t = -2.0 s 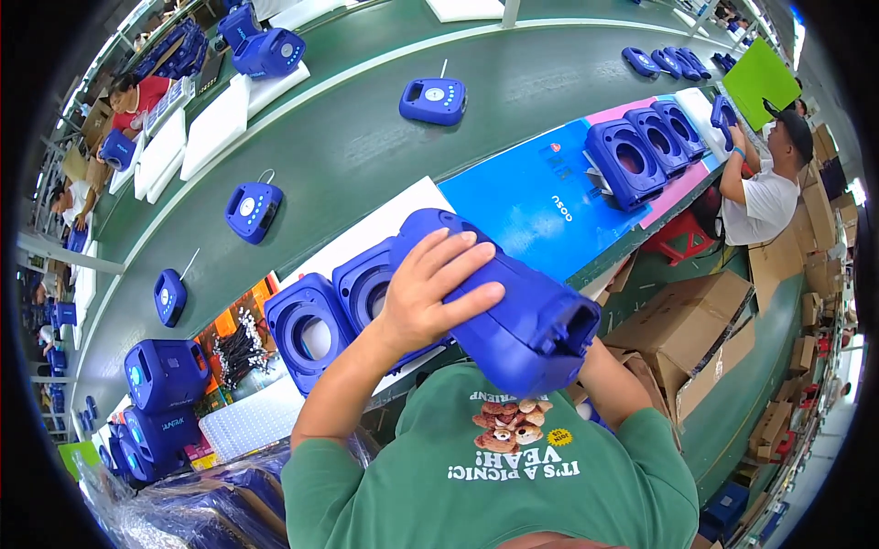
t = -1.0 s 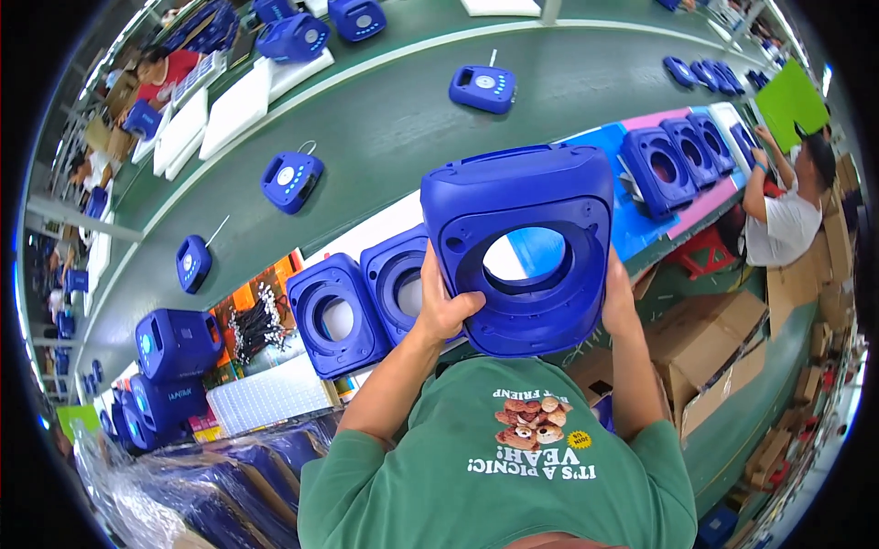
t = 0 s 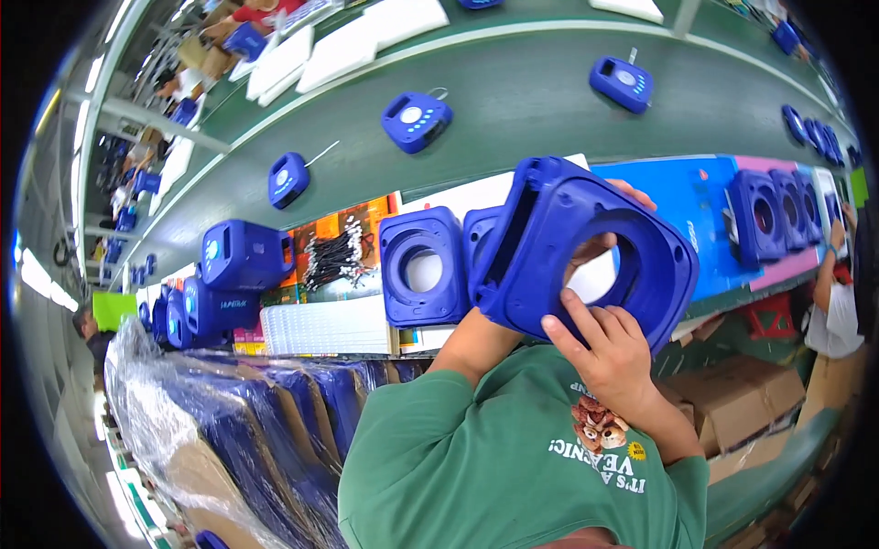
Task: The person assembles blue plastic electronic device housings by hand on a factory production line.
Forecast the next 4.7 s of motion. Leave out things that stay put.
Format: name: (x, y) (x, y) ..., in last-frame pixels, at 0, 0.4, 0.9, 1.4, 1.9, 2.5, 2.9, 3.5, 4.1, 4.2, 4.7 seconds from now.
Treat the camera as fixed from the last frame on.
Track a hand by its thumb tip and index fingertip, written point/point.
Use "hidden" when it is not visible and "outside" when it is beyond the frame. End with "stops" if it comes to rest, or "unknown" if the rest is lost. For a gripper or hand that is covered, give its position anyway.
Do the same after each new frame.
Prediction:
blue plastic speaker housing: (584, 261) (583, 222) (621, 192) (680, 232) (692, 219) (722, 219) (739, 207) stops
blue plastic speaker housing: (492, 254) (492, 254) (492, 254) (492, 254) (492, 254) (492, 254) (492, 254) (492, 254) (607, 260) (631, 246) (618, 253)
left hand: (616, 243)/(630, 189) (531, 186)/(560, 141) (560, 189)/(564, 180) (610, 227)/(592, 219) (629, 237)/(634, 194) (553, 267)/(555, 239) (489, 314)/(481, 282) (496, 313)/(470, 286) (576, 270)/(567, 237) (595, 260)/(579, 213) (593, 267)/(585, 205)
right hand: (571, 340)/(551, 314) (506, 331)/(487, 285) (588, 274)/(635, 196) (675, 250)/(677, 231) (663, 258)/(698, 187) (710, 228)/(735, 215) (684, 232)/(688, 204) (616, 232)/(624, 212) (626, 242)/(665, 201) (591, 235)/(636, 167) (619, 236)/(667, 160)

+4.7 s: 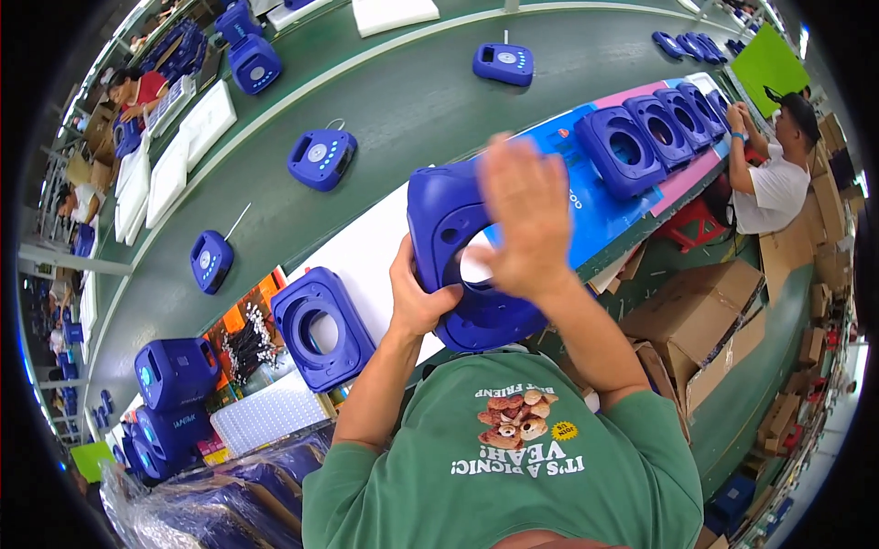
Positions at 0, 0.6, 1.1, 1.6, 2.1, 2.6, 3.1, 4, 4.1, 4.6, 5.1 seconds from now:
blue plastic speaker housing: (478, 257) (492, 256) (533, 218) (530, 263) (503, 268) (496, 248) (468, 218) (474, 262) (474, 265) (507, 268) (543, 253)
left hand: (461, 278)/(439, 220) (433, 245)/(406, 196) (435, 405)/(480, 361) (512, 280)/(461, 157) (461, 184)/(457, 160) (468, 278)/(412, 193) (436, 251)/(389, 182) (427, 259)/(472, 244) (434, 253)/(472, 248) (435, 256)/(440, 206) (517, 242)/(475, 184)
right hand: (461, 246)/(491, 150) (559, 273)/(543, 216) (568, 237)/(534, 216) (779, 205)/(757, 191) (570, 257)/(527, 224) (540, 238)/(593, 148) (549, 232)/(553, 157) (537, 301)/(490, 273) (518, 313)/(487, 278) (583, 262)/(531, 232) (622, 230)/(586, 233)

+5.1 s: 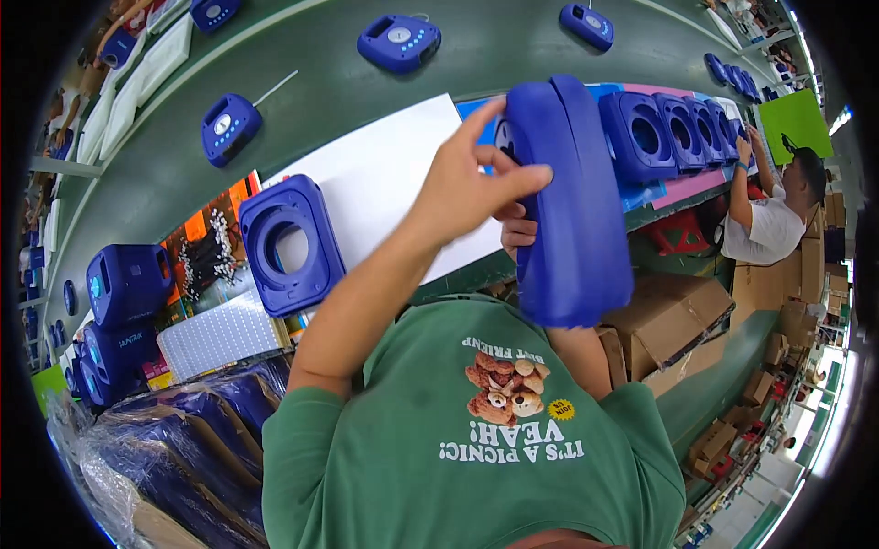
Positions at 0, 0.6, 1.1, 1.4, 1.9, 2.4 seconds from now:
blue plastic speaker housing: (566, 203) (515, 183) (544, 187) (530, 199) (519, 183) (477, 200)
left hand: (553, 180)/(512, 112) (498, 129)/(487, 108) (529, 200)/(498, 134) (499, 192)/(487, 144) (486, 227)/(456, 125) (381, 206)/(434, 163)
right hand: (637, 209)/(602, 200) (585, 186)/(541, 173) (496, 223)/(547, 162) (489, 252)/(507, 181) (419, 246)/(460, 140) (600, 196)/(563, 144)

